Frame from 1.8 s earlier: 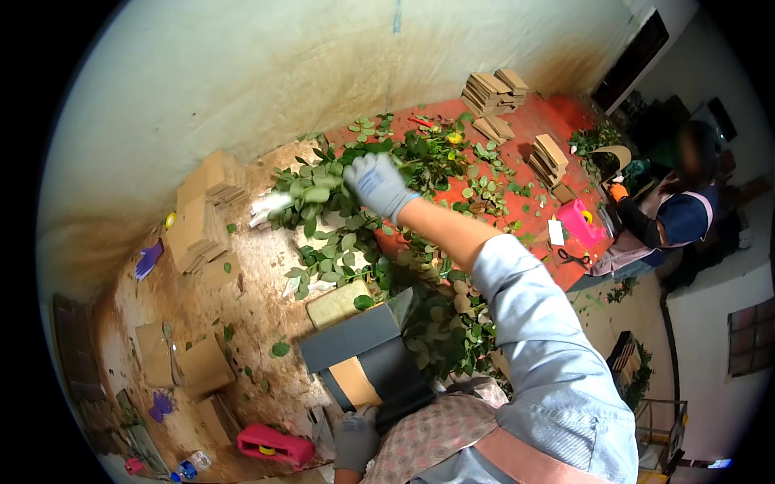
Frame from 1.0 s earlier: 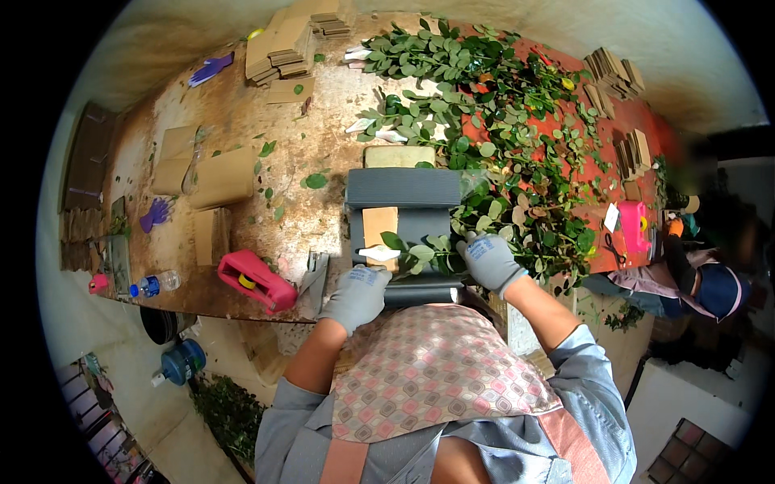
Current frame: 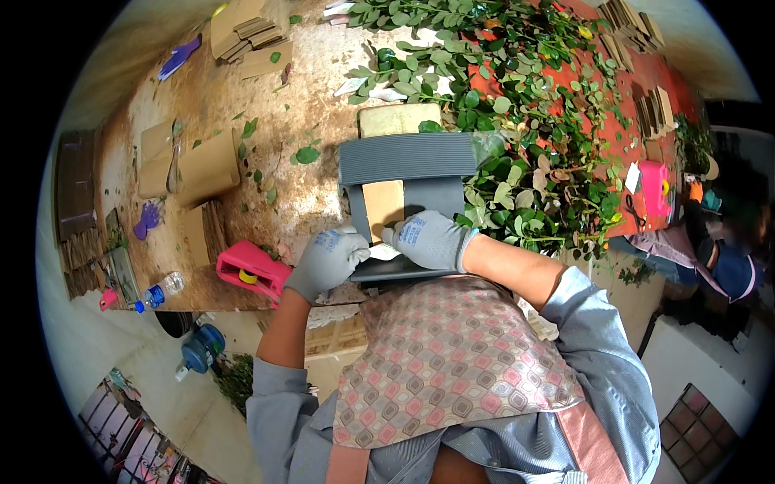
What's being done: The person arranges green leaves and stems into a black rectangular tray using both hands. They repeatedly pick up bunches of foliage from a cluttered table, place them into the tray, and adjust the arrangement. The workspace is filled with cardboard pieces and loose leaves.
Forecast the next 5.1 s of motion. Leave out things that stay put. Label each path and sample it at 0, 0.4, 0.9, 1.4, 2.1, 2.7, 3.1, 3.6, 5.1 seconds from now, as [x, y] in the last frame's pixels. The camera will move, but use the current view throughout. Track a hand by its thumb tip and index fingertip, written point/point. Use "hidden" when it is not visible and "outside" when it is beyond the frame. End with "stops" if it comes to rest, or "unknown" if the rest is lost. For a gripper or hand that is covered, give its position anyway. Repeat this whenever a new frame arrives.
leafy pink rose stem: [430, 73] [430, 73] [430, 73] [439, 71] [423, 41] [470, 209] [461, 214] [463, 228] [469, 230]
white mesh bud sleeve: [380, 252] [317, 304] hidden hidden hidden hidden hidden hidden hidden
white mesh bud sleeve: [351, 86] [351, 86] [351, 86] [351, 86] [295, 56] [377, 227] [366, 218] [372, 239] hidden
left hand: [363, 254]/[361, 251] [306, 312]/[300, 309] [391, 283]/[398, 260] [389, 283]/[397, 261] [384, 283]/[392, 260] [389, 272]/[398, 255] [388, 276]/[397, 256] [363, 249]/[361, 239] [385, 286]/[393, 255]
right hand: [401, 242]/[392, 233] [403, 243]/[394, 237] [395, 251]/[388, 245] [395, 45]/[393, 35] [434, 39]/[430, 24] [491, 228]/[488, 217] [398, 227]/[390, 214] [402, 236]/[387, 225] [396, 60]/[390, 49]

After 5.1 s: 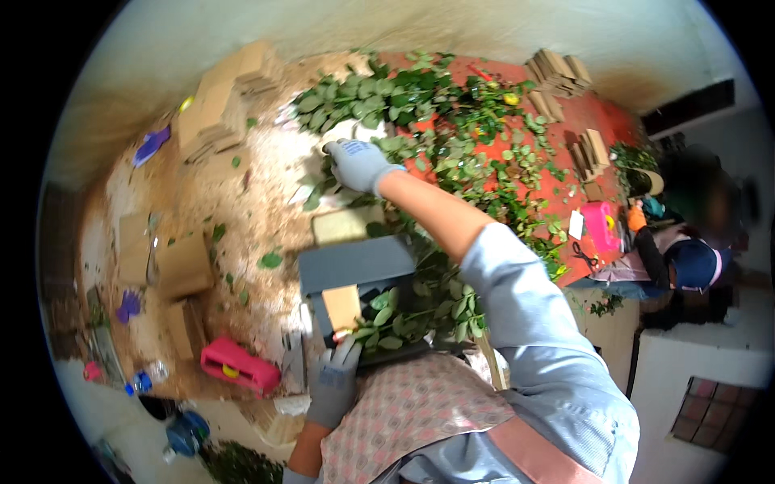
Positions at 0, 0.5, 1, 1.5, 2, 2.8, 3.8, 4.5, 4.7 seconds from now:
leafy pink rose stem: [373, 173] [376, 166] [409, 305] [405, 313] [412, 307] [407, 310] [411, 316] stops
white mesh bud sleeve: [302, 194] [286, 183] [330, 322] [329, 323] [338, 315] [327, 318] [305, 321] stops
left hand: [355, 373]/[358, 347] [358, 374]/[356, 345] [350, 362]/[356, 342] [351, 359]/[358, 340] [353, 363]/[359, 343] [309, 327]/[309, 321] [348, 369]/[350, 336] [340, 364]/[346, 344] [339, 358]/[342, 335]
right hand: [339, 170]/[334, 159] [371, 151]/[372, 145] [422, 303]/[423, 296] [375, 318]/[370, 308] [363, 311]/[357, 302] [357, 314]/[348, 308] [341, 293]/[331, 280] [343, 113]/[343, 112] [344, 124]/[346, 122]

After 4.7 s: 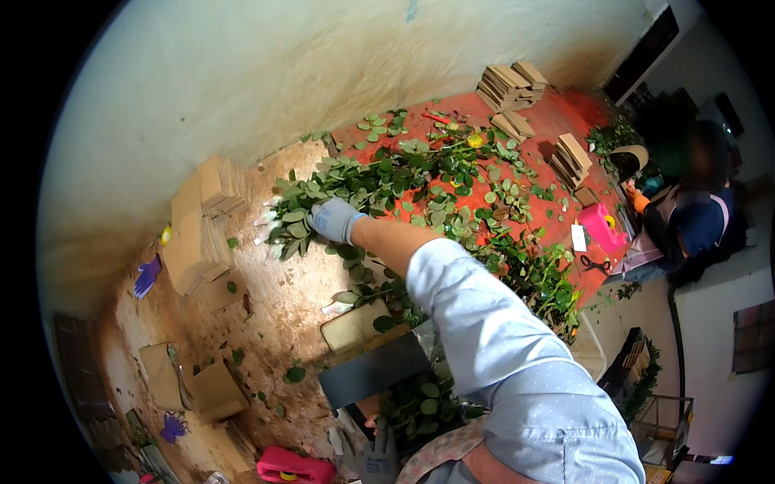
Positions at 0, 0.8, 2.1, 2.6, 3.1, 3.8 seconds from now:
leafy pink rose stem: [339, 215] [357, 73] [432, 365] [438, 359] [433, 363] [431, 363]
white mesh bud sleeve: hidden [270, 22] [361, 411] [364, 401] [359, 404] [329, 399]
left hand: [384, 445]/[381, 424] [395, 444]/[389, 422] [396, 444]/[390, 421] [386, 438]/[376, 417] [345, 419]/[342, 414] [379, 440]/[380, 416]
right hand: [317, 224]/[318, 220] [356, 77]/[344, 67] [410, 406]/[393, 398] [388, 394]/[377, 390] [383, 392]/[374, 387] [380, 403]/[376, 396]

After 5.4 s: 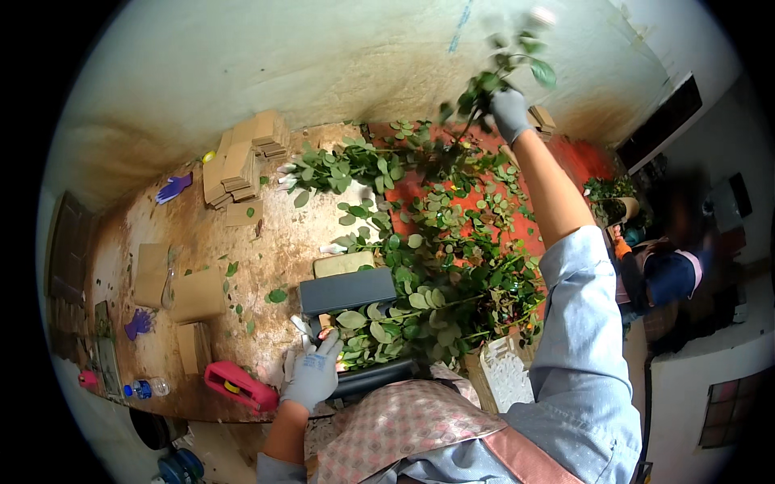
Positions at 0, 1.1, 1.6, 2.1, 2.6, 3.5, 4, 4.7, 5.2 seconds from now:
dark gray corrugated wrapping sheet: [350, 309] [350, 309] [350, 309] [350, 309] [350, 309] [350, 309] [350, 309] [350, 309] [356, 334]
leafy pink rose stem: [494, 87] [451, 108] [446, 153] [399, 310] [395, 314] [390, 314] [390, 315] [392, 319] [391, 313]
white mesh bud sleeve: [541, 17] [435, 8] [298, 134] [323, 322] [319, 321] [310, 324] [298, 327] stops
left hand: [332, 367]/[340, 346] [332, 368]/[340, 344] [330, 367]/[338, 346] [334, 367]/[341, 343] [331, 367]/[340, 346] [302, 333]/[301, 329] [325, 358]/[325, 338] [323, 357]/[322, 336] [320, 386]/[302, 363]
right hand: [500, 89]/[497, 89] [458, 128]/[446, 114] [474, 179]/[453, 161] [418, 311]/[414, 306] [347, 340]/[344, 330] [332, 329]/[334, 324] [342, 324]/[331, 312] [354, 335]/[342, 319] [409, 305]/[412, 296]

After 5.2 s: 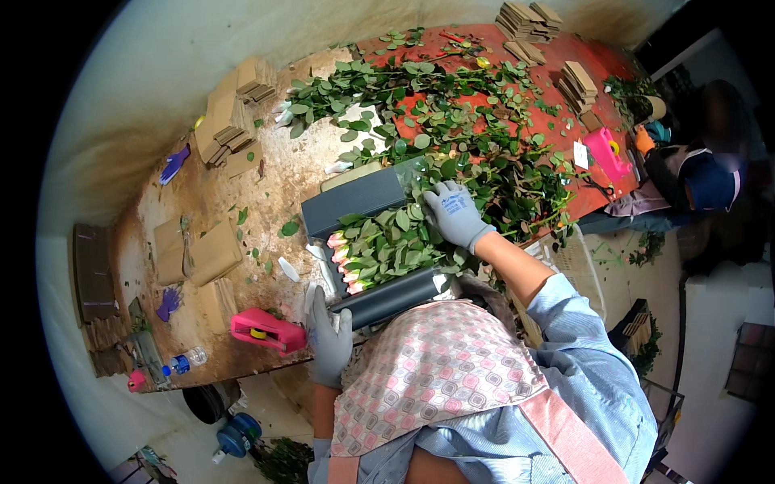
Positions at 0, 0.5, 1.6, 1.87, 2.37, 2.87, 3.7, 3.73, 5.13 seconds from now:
dark gray corrugated wrapping sheet: [373, 248] [375, 279] [370, 239] [365, 234] [366, 248] [364, 246] [362, 234] [362, 235] hidden
bunch of leafy roses: [363, 87] [363, 87] [363, 87] [363, 87] [363, 87] [355, 93] [379, 151] [379, 151] [431, 152]
red-handled pruning shears: [457, 44] [457, 44] [457, 44] [457, 44] [457, 44] [457, 44] [457, 44] [457, 44] [473, 63]
left hand: [342, 311]/[321, 289] [348, 331]/[335, 309] [366, 283]/[361, 276] [362, 280]/[359, 273] [375, 310]/[364, 269] [365, 310]/[366, 276] [360, 302]/[362, 270] [362, 303]/[362, 270] [385, 264]/[377, 223]
right hand: [428, 209]/[430, 200] [400, 296]/[389, 265] [356, 262]/[338, 244] [357, 261]/[343, 242] [312, 195]/[304, 179] [342, 104]/[354, 71] [378, 165]/[372, 151] [377, 167]/[371, 153] [454, 80]/[451, 78]

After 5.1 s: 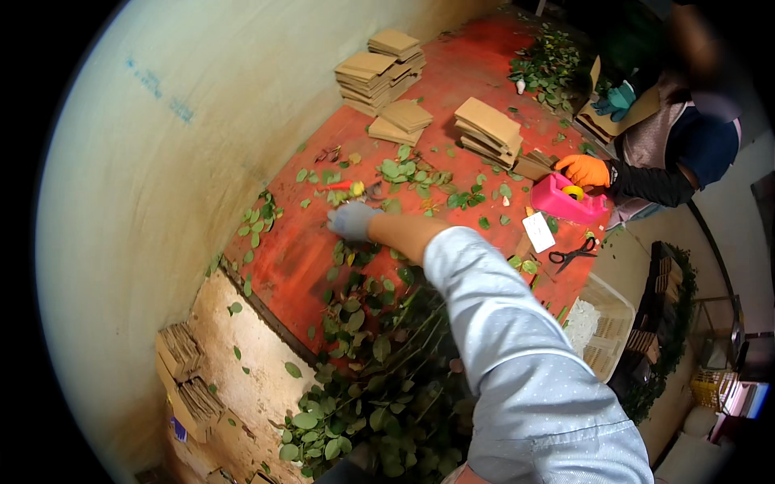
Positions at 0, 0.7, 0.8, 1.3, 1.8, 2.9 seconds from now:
red-handled pruning shears: [351, 191] [425, 196] [437, 197] stops
small stack of cardboard pieces: [401, 122] [413, 114] [409, 117] [446, 100] [452, 107] [452, 107]
left hand: [396, 476]/[368, 453] [395, 459]/[367, 437] [398, 460]/[369, 438] [400, 456]/[370, 436] [397, 465]/[368, 447] outside/[354, 480]
right hand: [346, 227]/[342, 223] [383, 142]/[378, 131] [384, 143]/[378, 135] [410, 130]/[406, 118] [317, 297]/[290, 284] outside

